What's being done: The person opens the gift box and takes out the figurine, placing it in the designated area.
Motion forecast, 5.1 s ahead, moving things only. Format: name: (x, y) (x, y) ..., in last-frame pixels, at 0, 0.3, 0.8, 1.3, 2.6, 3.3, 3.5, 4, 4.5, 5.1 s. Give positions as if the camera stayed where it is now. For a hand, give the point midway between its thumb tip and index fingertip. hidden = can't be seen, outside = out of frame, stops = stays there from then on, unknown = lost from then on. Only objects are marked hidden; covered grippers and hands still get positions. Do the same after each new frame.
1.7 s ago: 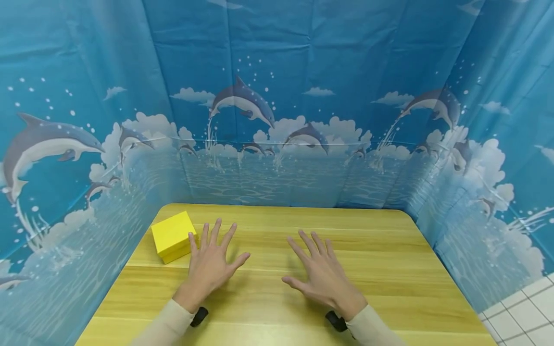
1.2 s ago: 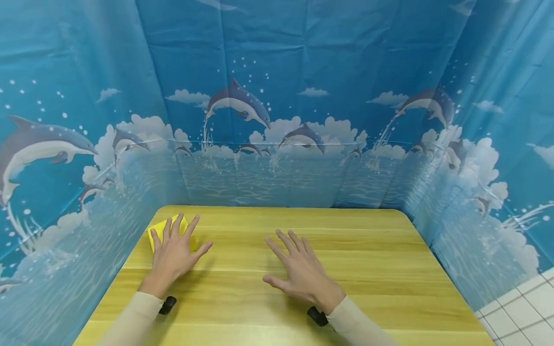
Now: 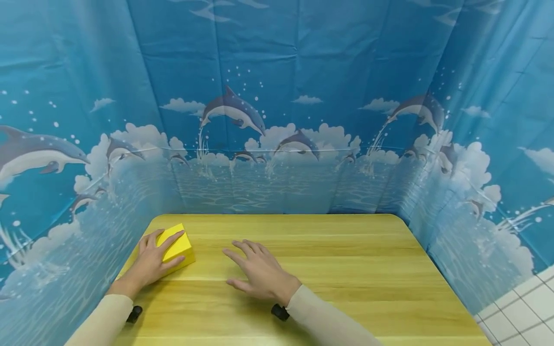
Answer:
yellow box lid: (173, 242) (177, 246) (190, 253) (211, 268) (251, 279) (268, 277) (270, 274) (277, 274) (284, 276) (282, 278)
yellow gift box base: (177, 257) (182, 261) (193, 270) (214, 286) (252, 301) (269, 298) (271, 297) (278, 298) (285, 300) (283, 301)
left hand: (192, 246) (196, 248) (210, 257) (231, 272) (258, 278) (272, 277) (274, 275) (280, 274) (285, 276) (283, 278)
right hand: (232, 264) (224, 262) (213, 265) (230, 277) (269, 283) (287, 281) (291, 281) (300, 281) (307, 283) (306, 288)

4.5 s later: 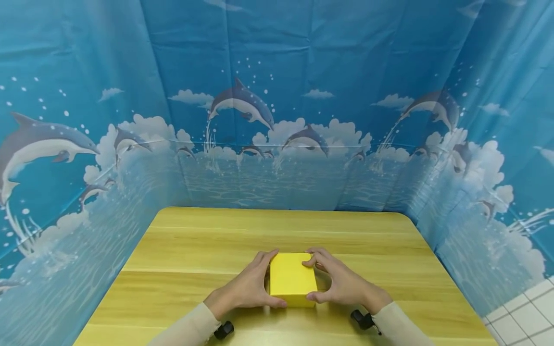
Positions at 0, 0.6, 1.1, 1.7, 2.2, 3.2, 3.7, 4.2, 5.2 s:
yellow box lid: (293, 274) (291, 276) (291, 276) (290, 276) (290, 277) (293, 274) (291, 267) (284, 258) (253, 243)
left hand: (291, 273) (289, 275) (287, 274) (285, 276) (285, 277) (287, 274) (285, 266) (277, 259) (247, 237)
right hand: (314, 280) (313, 285) (312, 281) (311, 282) (312, 283) (315, 279) (314, 270) (308, 255) (282, 238)

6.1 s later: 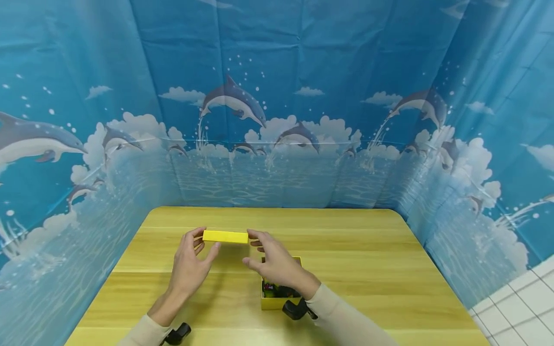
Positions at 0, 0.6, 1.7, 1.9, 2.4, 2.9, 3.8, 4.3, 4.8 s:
yellow box lid: (226, 236) (219, 249) (218, 255) stops
left hand: (221, 236) (212, 250) (221, 255) (232, 257) (260, 265) (281, 273) (288, 273) stops
right hand: (253, 244) (242, 261) (242, 271) (248, 270) (267, 264) (288, 268) (292, 276) stops

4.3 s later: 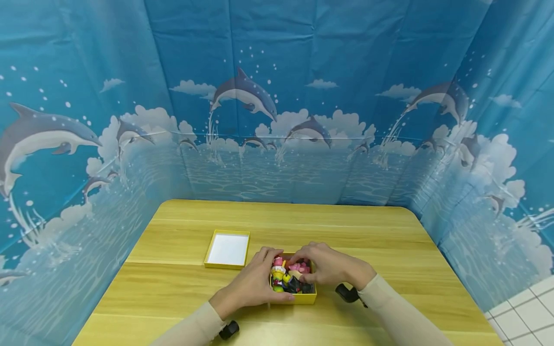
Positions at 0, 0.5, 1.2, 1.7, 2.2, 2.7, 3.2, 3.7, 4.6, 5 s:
pink bear figurine: (299, 269) (299, 269) (299, 269) (299, 269) (300, 269) (300, 270) (300, 270) (299, 269) (301, 259) (305, 254)
right hand: (302, 272) (302, 271) (303, 271) (304, 271) (303, 272) (304, 272) (304, 272) (303, 273) (305, 262) (309, 256)

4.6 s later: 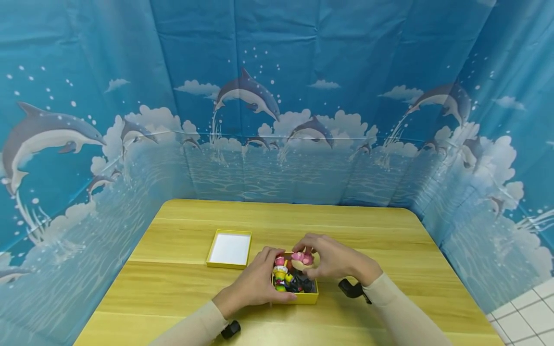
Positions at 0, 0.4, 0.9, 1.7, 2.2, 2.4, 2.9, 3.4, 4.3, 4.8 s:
pink bear figurine: (303, 259) (307, 254) (314, 246) (324, 238) (322, 241) stops
right hand: (307, 261) (311, 256) (317, 247) (327, 238) (325, 241) stops

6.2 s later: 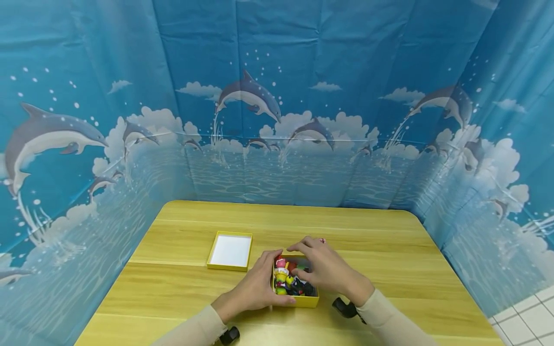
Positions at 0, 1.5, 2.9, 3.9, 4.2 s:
pink and white figurine: (281, 267) (280, 266) (284, 265) (290, 261) (293, 257)
right hand: (299, 261) (286, 267) (289, 267) (291, 261) (293, 257)

